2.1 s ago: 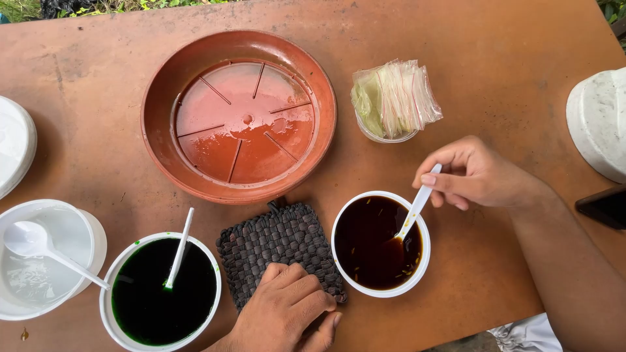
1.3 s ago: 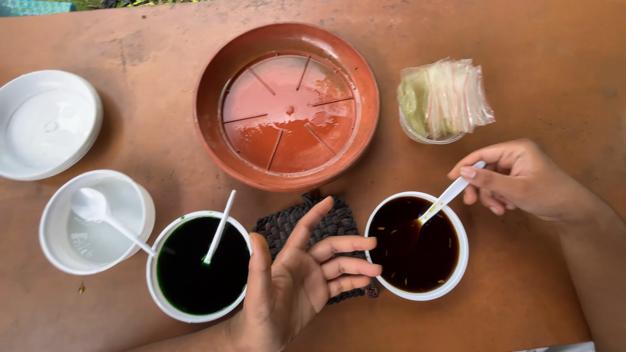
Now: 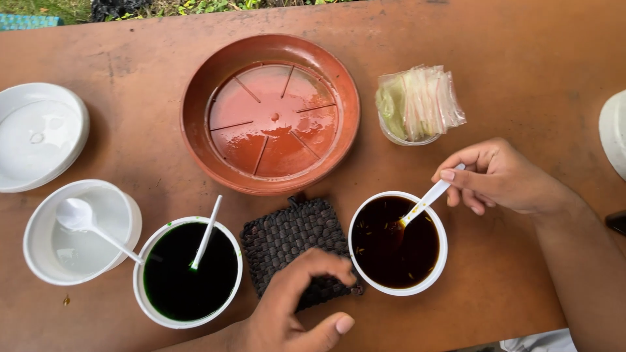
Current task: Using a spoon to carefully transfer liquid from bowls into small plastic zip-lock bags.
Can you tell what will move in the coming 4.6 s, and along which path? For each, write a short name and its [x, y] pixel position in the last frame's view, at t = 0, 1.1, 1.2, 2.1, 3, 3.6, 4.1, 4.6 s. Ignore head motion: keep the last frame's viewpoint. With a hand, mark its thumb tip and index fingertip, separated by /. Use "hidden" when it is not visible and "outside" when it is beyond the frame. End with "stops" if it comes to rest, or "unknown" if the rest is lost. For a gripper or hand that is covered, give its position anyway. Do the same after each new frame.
white plastic spoon: [420, 207] [421, 207] [436, 212] [417, 215] [437, 214] [438, 223] [436, 212] [430, 214]
left hand: [347, 313]/[348, 269] [355, 318]/[355, 303] [357, 319]/[357, 306] [359, 315]/[355, 308] [353, 330]/[351, 322] [355, 331]/[351, 322] [357, 324]/[348, 315] [360, 323]/[351, 312]
right hand: [441, 174]/[435, 190] [444, 175]/[437, 190] [451, 183]/[447, 199] [434, 184]/[426, 199] [453, 183]/[448, 197] [449, 191]/[448, 207] [448, 184]/[445, 198] [447, 182]/[443, 196]

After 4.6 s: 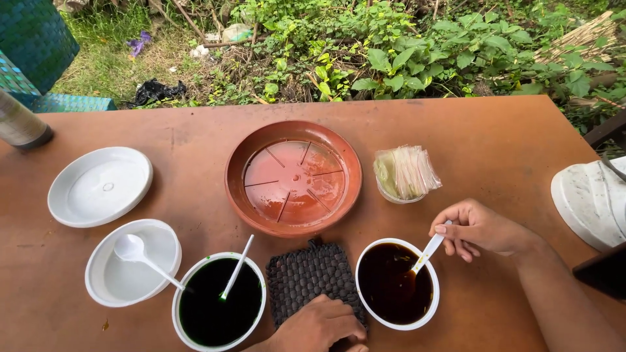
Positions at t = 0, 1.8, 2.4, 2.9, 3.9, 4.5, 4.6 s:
white plastic spoon: [424, 258] [431, 268] [432, 271] [423, 258] [412, 251] [419, 256] [422, 264]
left hand: [368, 348]/[360, 342] [348, 350]/outside [353, 324]/[352, 340] [355, 314]/[357, 335] [362, 312]/[362, 333] stops
right hand: [435, 231]/[433, 243] [439, 237]/[438, 249] [438, 238]/[437, 250] [437, 228]/[434, 237] [430, 225]/[425, 233] [434, 228]/[429, 236] [434, 235]/[429, 244]

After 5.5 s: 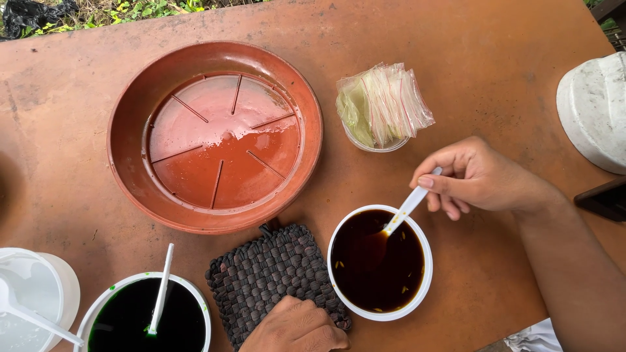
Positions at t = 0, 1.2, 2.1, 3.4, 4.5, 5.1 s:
white plastic spoon: [396, 221] [406, 234] [401, 214] [412, 225] [412, 226] [406, 230]
right hand: [419, 182]/[413, 192] [420, 199]/[416, 212] [425, 180]/[417, 189] [430, 189]/[422, 199] [429, 190]/[423, 202] [422, 194]/[414, 204]

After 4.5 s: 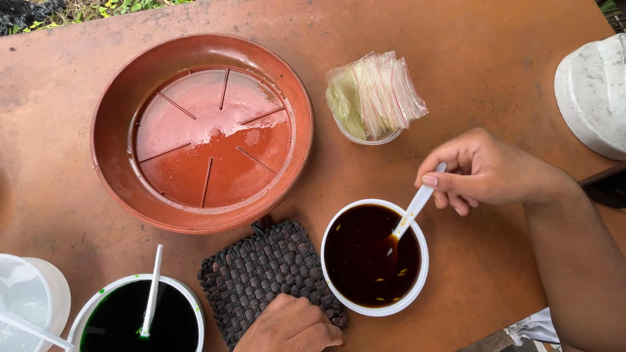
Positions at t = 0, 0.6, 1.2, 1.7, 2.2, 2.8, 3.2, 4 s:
white plastic spoon: [407, 219] [401, 224] [385, 222] [385, 220] [381, 218] [383, 204] [386, 225] [398, 216]
left hand: [338, 338]/[341, 341] [338, 334]/[339, 343] [330, 324]/[336, 336] [328, 311]/[318, 332] unknown
right hand: [424, 182]/[418, 194] [416, 186]/[408, 197] [404, 186]/[399, 198] [406, 187]/[399, 201] [403, 186]/[398, 200] [412, 174]/[404, 187] [402, 194]/[401, 211] [420, 182]/[417, 195]

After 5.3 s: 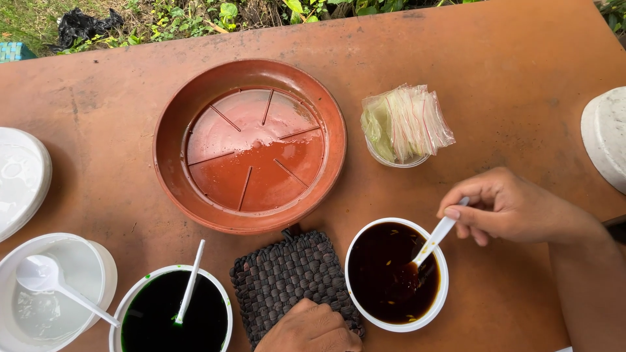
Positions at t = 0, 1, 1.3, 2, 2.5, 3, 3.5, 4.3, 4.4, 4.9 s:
white plastic spoon: [428, 247] [427, 235] [405, 239] [422, 230] [421, 228] [407, 280] stops
left hand: [356, 335]/[353, 351] [354, 333]/[352, 351] [355, 334]/[353, 351] [356, 336]/[353, 351] [357, 338]/outside outside/[353, 350] outside/[354, 351] stops
right hand: [447, 215]/[443, 227] [449, 204]/[446, 219] [427, 211]/[424, 224] [449, 199]/[446, 212] [448, 198]/[444, 213] [416, 141]/[436, 127] [395, 121]/[397, 101] [400, 124]/[413, 114] [414, 112]/[411, 106] [428, 110]/[411, 105]

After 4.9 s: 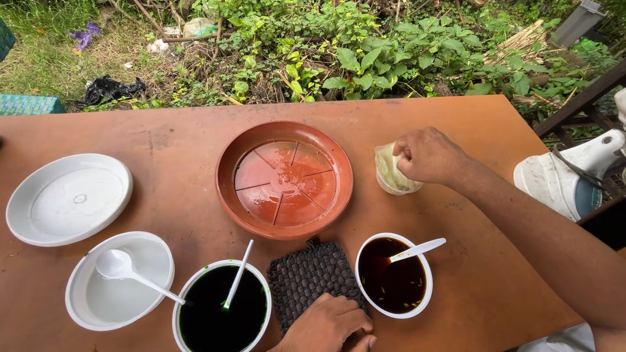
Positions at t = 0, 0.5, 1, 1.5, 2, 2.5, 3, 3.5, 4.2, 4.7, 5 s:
small clear zip-lock bag: hidden hidden [412, 165] [403, 205] [389, 246] [357, 255] [344, 251] [340, 262] [346, 252] [349, 258] [348, 259]
left hand: [372, 338]/[365, 334] [371, 337]/[365, 335] [370, 337]/[364, 334] [358, 326]/[351, 330] [362, 259]/[337, 270] [376, 264]/[347, 283] [348, 264]/[349, 285] [327, 269]/[312, 284] [380, 263]/[337, 226] [367, 267]/[337, 235] [341, 235]/[338, 227]
right hand: [409, 158]/[397, 156] [409, 162]/[404, 156] [407, 149]/[405, 153] [419, 185]/[418, 188] [412, 235]/[416, 231] [355, 254]/[373, 257] [353, 278]/[361, 270] [355, 254]/[368, 261] [356, 243]/[351, 245] [345, 277]/[365, 279] [341, 281]/[336, 267]

